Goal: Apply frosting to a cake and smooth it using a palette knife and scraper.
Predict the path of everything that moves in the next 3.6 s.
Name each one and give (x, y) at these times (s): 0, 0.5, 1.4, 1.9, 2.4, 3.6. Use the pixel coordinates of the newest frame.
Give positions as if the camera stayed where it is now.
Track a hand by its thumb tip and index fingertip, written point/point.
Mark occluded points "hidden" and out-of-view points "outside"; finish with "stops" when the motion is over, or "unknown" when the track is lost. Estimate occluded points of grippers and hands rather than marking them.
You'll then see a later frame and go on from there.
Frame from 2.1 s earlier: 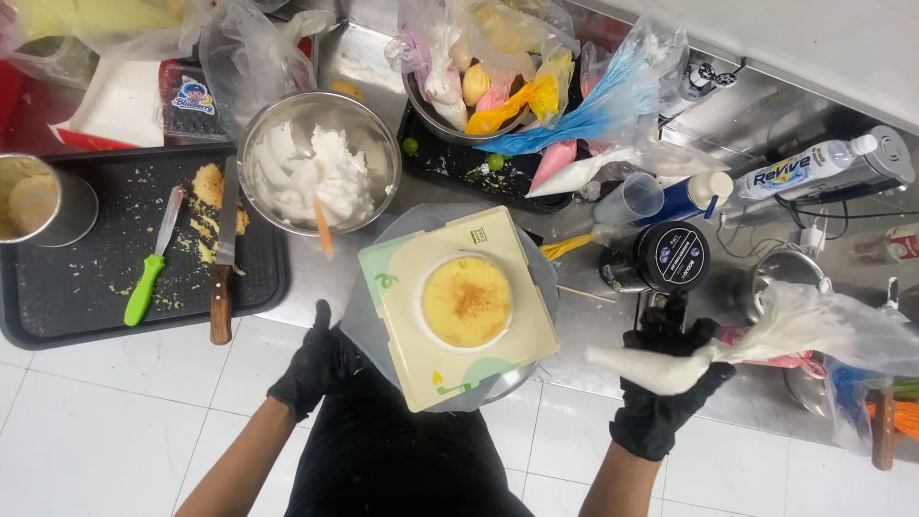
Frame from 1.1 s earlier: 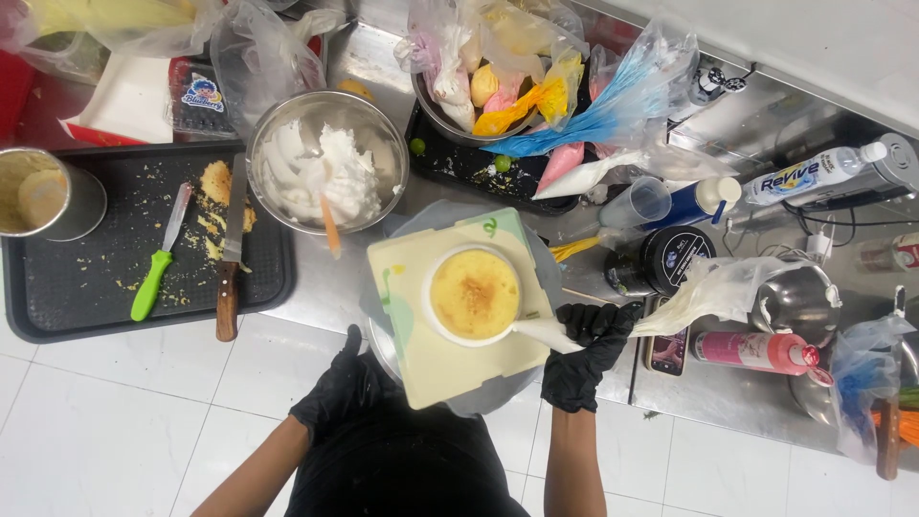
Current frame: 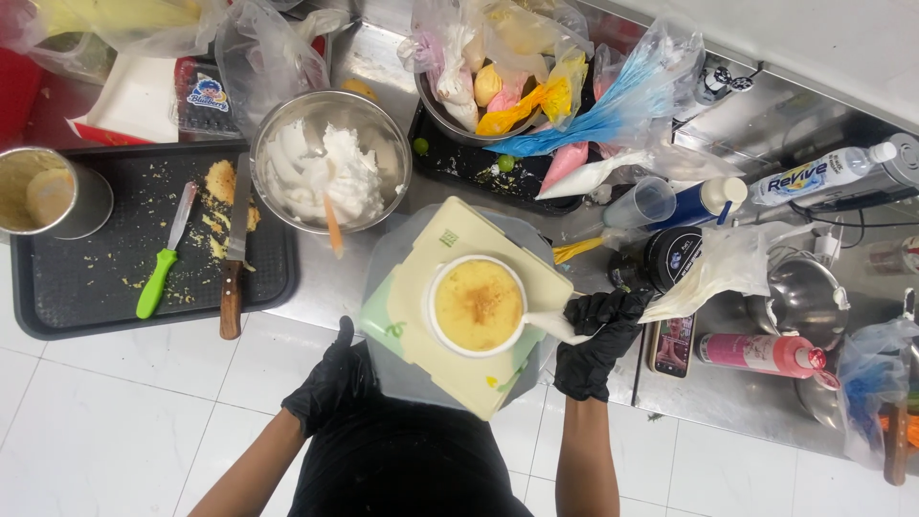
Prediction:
large piping bag of white frosting: (625, 316) (642, 329) (629, 330) (635, 303) (629, 270) (191, 296)
left hand: (342, 316)/(388, 340) (344, 317)/(388, 334) (329, 320)/(381, 327) (336, 326)/(384, 334) (315, 309)/(377, 324) (112, 344)/(156, 298)
right hand: (637, 297)/(608, 318) (635, 336)/(617, 317) (602, 311)/(569, 350) (607, 281)/(577, 317) (571, 267)/(556, 297) (244, 257)/(243, 253)

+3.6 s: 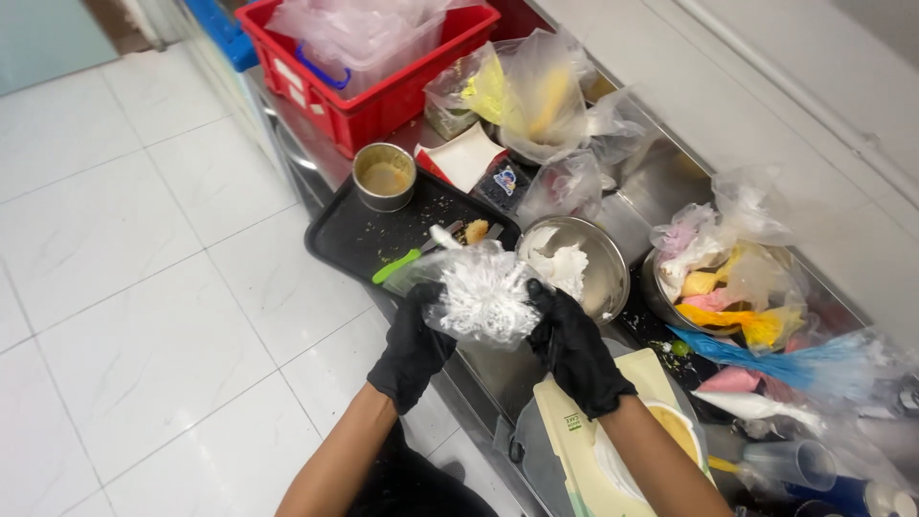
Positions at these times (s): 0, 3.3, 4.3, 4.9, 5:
orange-handled spatula: hidden (521, 325) (520, 364) (564, 315) (562, 308)
right hand: (534, 294)/(519, 289) (501, 420)/(503, 393) (569, 447)/(567, 411) (571, 333)/(568, 350) (572, 323)/(565, 331)

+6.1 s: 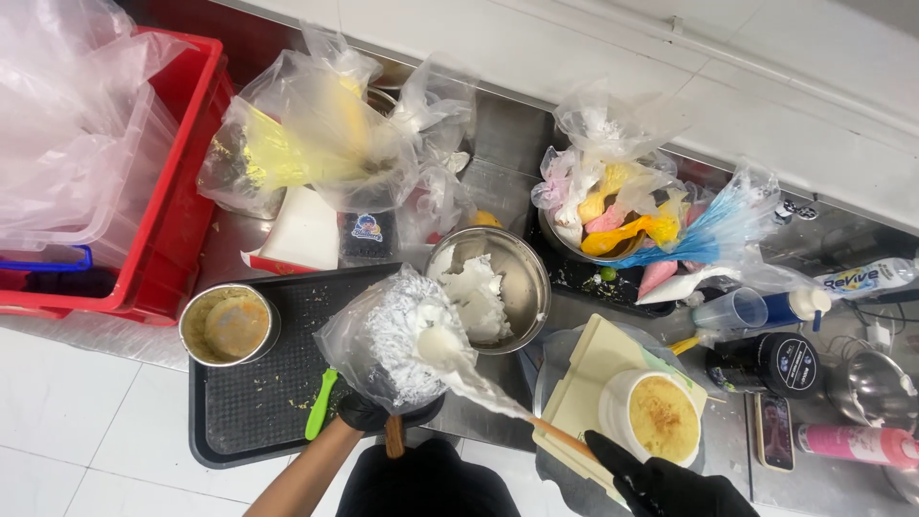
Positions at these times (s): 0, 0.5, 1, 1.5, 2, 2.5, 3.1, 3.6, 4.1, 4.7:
large piping bag of white frosting: (398, 339) (393, 349) (390, 351) (381, 333) (404, 350) (451, 358) (469, 352) (514, 292) (513, 304) (506, 280)
orange-handled spatula: (534, 421) (528, 424) (522, 427) (517, 343) stops
left hand: (406, 386)/(404, 358) (396, 388)/(393, 357) (394, 392)/(390, 359) (406, 376)/(396, 336) (392, 372)/(379, 327) (433, 365)/(440, 328) (484, 308)/(495, 284) (481, 308)/(493, 275) (507, 322)/(513, 297) (427, 285)/(421, 262)

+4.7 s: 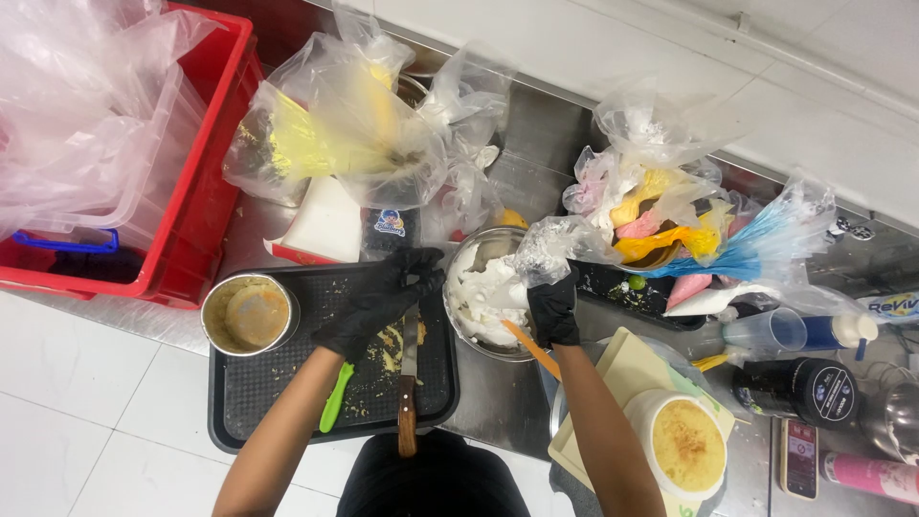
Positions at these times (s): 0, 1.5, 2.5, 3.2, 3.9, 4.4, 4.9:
large piping bag of white frosting: (524, 277) outside outside outside outside outside outside
small round cake: (679, 444) (679, 444) (683, 434) (697, 432) (697, 431) (695, 437) (689, 434)
pale yellow square cake box: (640, 425) (640, 425) (644, 430) (658, 431) (653, 434) stops
gray cake turntable: (636, 434) (636, 434) (641, 432) stops
left hand: (439, 282)/(435, 258) (507, 419)/(533, 422) (513, 410)/(528, 427) (511, 391)/(542, 407) (522, 397)/(544, 415) (508, 392)/(536, 411) (503, 387)/(535, 398)
right hand: (530, 269)/(537, 252) outside outside outside outside outside outside

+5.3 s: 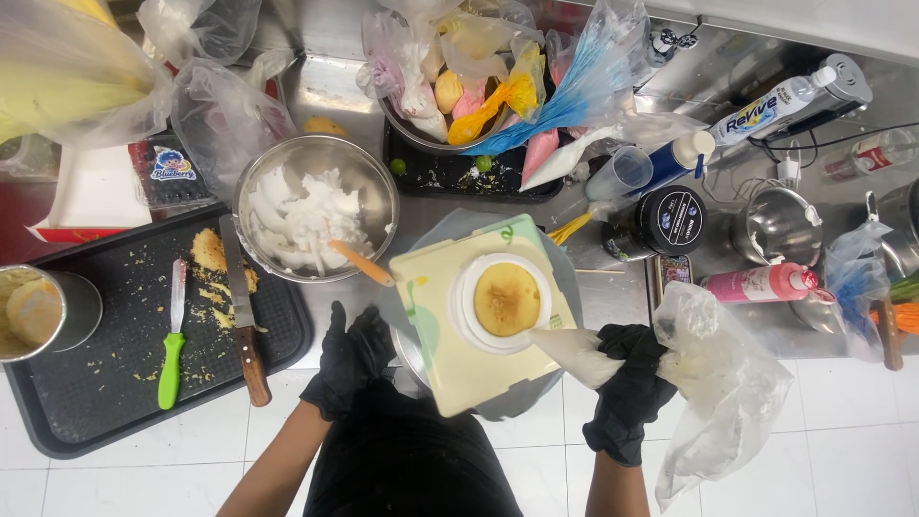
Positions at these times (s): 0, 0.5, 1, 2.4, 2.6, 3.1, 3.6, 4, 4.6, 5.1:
large piping bag of white frosting: (632, 366) (638, 356) (640, 347) (663, 292) (720, 293) (603, 303) (602, 313) (604, 288) (601, 301) (553, 172)
left hand: (343, 307)/(386, 315) (348, 313)/(394, 312) (365, 321)/(408, 331) (378, 324)/(418, 328) (350, 303)/(400, 313) (381, 321)/(420, 327) (368, 315)/(411, 326) (379, 318)/(417, 322) (374, 316)/(415, 331) (360, 306)/(409, 318)
right hand: (654, 330)/(635, 346) (653, 325)/(633, 340) (646, 315)/(628, 330) (683, 282)/(674, 274) (786, 281)/(734, 264) (581, 309)/(599, 285) (578, 313)/(597, 291) (590, 331)/(605, 310) (596, 275)/(607, 252) (547, 163)/(546, 141)

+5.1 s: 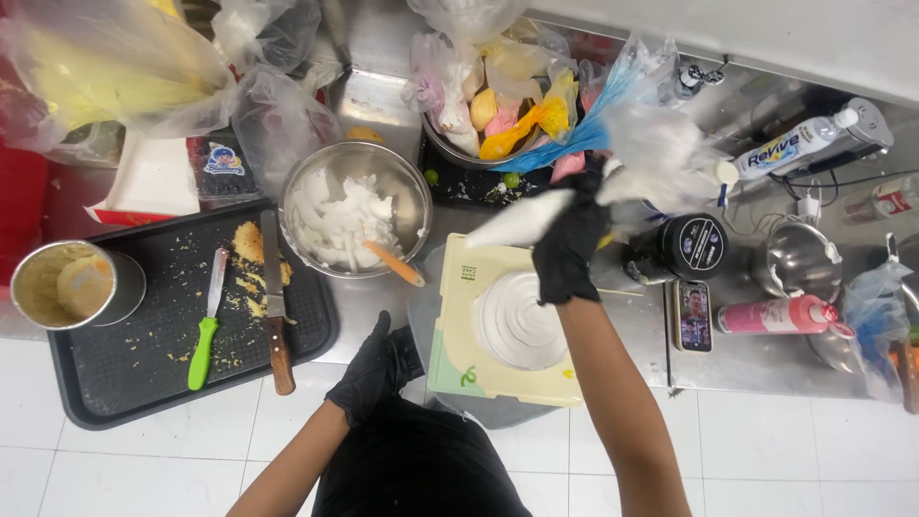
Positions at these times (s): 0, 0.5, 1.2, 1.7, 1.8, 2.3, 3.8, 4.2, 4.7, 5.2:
large piping bag of white frosting: (582, 198) (487, 183) (560, 192) (542, 225) stops
small round cake: (523, 319) (523, 319) (523, 319) (523, 319) (523, 319) (523, 319) (523, 319) (540, 326) (547, 318) (549, 328)
pale yellow square cake box: (510, 322) (510, 322) (510, 322) (510, 322) (510, 322) (510, 322) (510, 322) (524, 335) stops
gray cake turntable: (501, 329) (501, 329) (501, 329) (501, 329) (501, 329) (501, 329) (501, 329) (521, 332) stops
long wooden-handled palette knife: (274, 303) (277, 297) (279, 307) (283, 318) (300, 327) (334, 378) (602, 360) (570, 377) (575, 368) (586, 369)
left hand: (386, 311)/(430, 327) (315, 355)/(279, 335) (301, 357)/(312, 355) (333, 366)/(351, 328) (360, 369)/(367, 330) (199, 335)/(214, 328) (406, 341)/(444, 357) (412, 340)/(438, 349) (397, 311)/(437, 318) (390, 305)/(424, 309)
right hand: (576, 189)/(577, 169) (499, 126)/(486, 129) (571, 179)/(547, 198) (441, 304)/(422, 280) (389, 386)/(374, 364) (420, 421)/(404, 404) (622, 416)/(625, 402) (605, 422)/(600, 411) (620, 416)/(609, 408) (627, 418)/(617, 411)

